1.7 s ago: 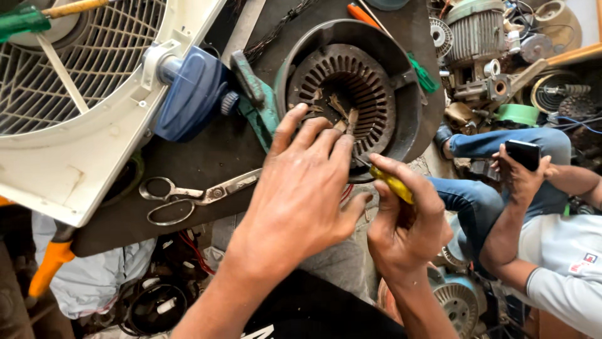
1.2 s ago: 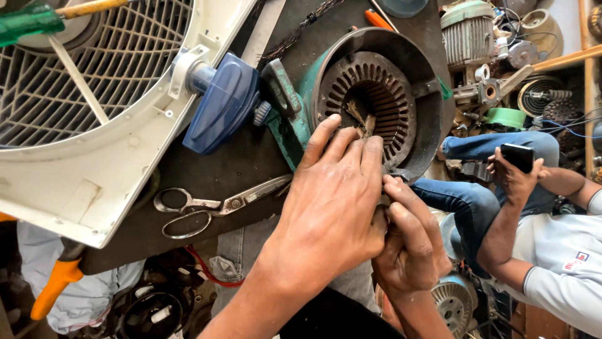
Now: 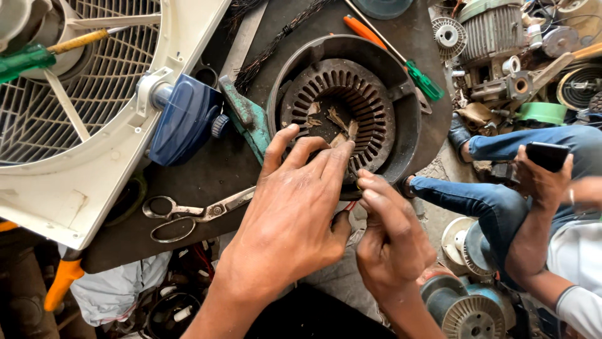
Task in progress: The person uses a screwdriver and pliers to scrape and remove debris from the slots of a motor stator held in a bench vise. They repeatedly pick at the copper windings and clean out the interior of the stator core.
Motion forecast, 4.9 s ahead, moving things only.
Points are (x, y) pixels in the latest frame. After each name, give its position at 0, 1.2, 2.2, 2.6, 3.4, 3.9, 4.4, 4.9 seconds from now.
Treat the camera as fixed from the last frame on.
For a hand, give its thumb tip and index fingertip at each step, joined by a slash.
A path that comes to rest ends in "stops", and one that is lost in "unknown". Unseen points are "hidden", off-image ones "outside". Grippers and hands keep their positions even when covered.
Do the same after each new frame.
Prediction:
yellow-handled screwdriver: hidden (395, 235) (399, 197) (399, 204) (399, 202) (362, 208) (391, 177) (389, 183)
motor stator in dark housing with teal base: (342, 115) (372, 138) (348, 119) (346, 117) (339, 111) (340, 109) (338, 111) (342, 110)
left hand: (344, 215)/(346, 138) (369, 224)/(383, 152) (318, 180)/(332, 156) (316, 177)/(333, 156) (313, 171)/(326, 146) (315, 170)/(328, 144) (311, 169)/(326, 134) (317, 171)/(327, 141)
right hand: (375, 201)/(373, 190) (389, 228)/(388, 234) (402, 201)/(414, 186) (403, 202)/(417, 195) (393, 203)/(409, 198) (372, 202)/(373, 199) (378, 177)/(391, 167) (374, 186)/(381, 176)

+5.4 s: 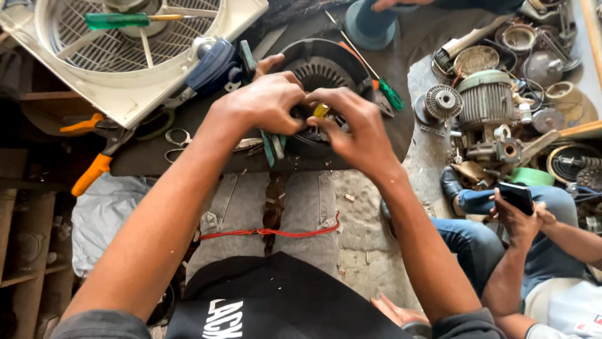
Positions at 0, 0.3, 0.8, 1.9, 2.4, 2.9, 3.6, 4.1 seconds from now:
yellow-handled screwdriver: (320, 111) (320, 102) (342, 115) (285, 104) (311, 116) (308, 119) (312, 112) hidden
motor stator in dark housing with teal base: (320, 89) (318, 86) (318, 91) (290, 90) (301, 86) stops
left hand: (296, 127)/(306, 110) (293, 122)/(309, 103) (291, 124)/(312, 107) (224, 68)/(234, 43) (291, 66)/(308, 47) (292, 72)/(305, 54) (296, 70)/(305, 59) (296, 69)/(305, 58)
right hand: (314, 121)/(313, 96) (317, 106)/(321, 85) (338, 119)/(352, 94) (298, 111)/(267, 87) (313, 120)/(306, 102) (300, 120)/(295, 102) (312, 113)/(307, 95) (304, 106)/(296, 97)

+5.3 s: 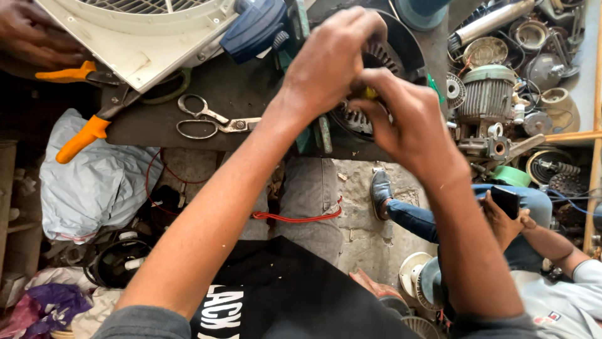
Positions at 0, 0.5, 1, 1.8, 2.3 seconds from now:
yellow-handled screwdriver: (369, 92) (376, 96) (383, 100) (395, 124) (386, 130)
left hand: (359, 41)/(374, 31) (356, 42)/(376, 32) (350, 39)/(373, 36) (354, 45)/(365, 40) (356, 48)/(366, 41)
right hand: (360, 104)/(364, 86) (368, 105)/(374, 88) (376, 92)/(388, 76) (396, 120)/(408, 107) (387, 124)/(399, 117)

